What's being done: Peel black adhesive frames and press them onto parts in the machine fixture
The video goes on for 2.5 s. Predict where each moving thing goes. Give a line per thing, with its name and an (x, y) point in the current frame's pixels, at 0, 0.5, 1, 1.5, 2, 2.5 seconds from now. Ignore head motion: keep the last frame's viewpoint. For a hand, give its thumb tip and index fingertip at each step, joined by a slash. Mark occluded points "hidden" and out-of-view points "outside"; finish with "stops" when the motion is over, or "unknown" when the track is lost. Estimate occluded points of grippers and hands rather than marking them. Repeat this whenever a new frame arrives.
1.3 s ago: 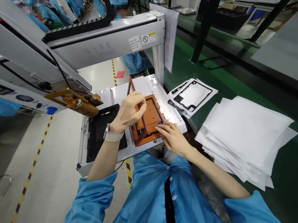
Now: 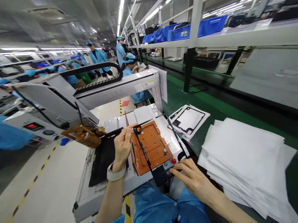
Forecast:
orange hinged fixture lid: (131, 144) (130, 144) (129, 145) (130, 140) (129, 139) (134, 137)
black adhesive frame: (159, 147) (235, 127) hidden hidden hidden hidden
black adhesive frame: (189, 120) (189, 120) (189, 120) (188, 119) (151, 136) (149, 142)
right hand: (181, 168)/(171, 170) (233, 143)/(231, 141) (294, 135)/(286, 133) (182, 128)/(179, 126) (160, 155)/(156, 158) (155, 165)/(151, 159)

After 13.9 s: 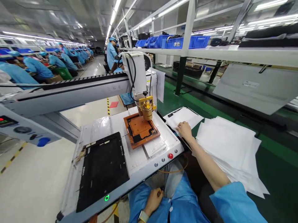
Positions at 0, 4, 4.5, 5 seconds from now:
left hand: (161, 191)/(159, 196) (165, 192)/(166, 191) (163, 161)/(166, 162) (151, 121)/(151, 124)

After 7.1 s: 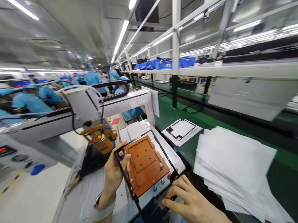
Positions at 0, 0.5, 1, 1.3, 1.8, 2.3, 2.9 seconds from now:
orange hinged fixture lid: (124, 158) (123, 157) (123, 157) (127, 154) (122, 155) (118, 159) (145, 162)
black adhesive frame: (147, 173) (284, 153) outside hidden hidden hidden hidden
black adhesive frame: (181, 129) (181, 129) (181, 129) (180, 130) (173, 127) (144, 160) (145, 161)
right hand: (170, 201)/(164, 202) (268, 165)/(262, 163) (250, 139)/(244, 136) (178, 134)/(175, 134) (171, 137)/(167, 136) (152, 176)/(146, 178) (175, 139)/(173, 138)

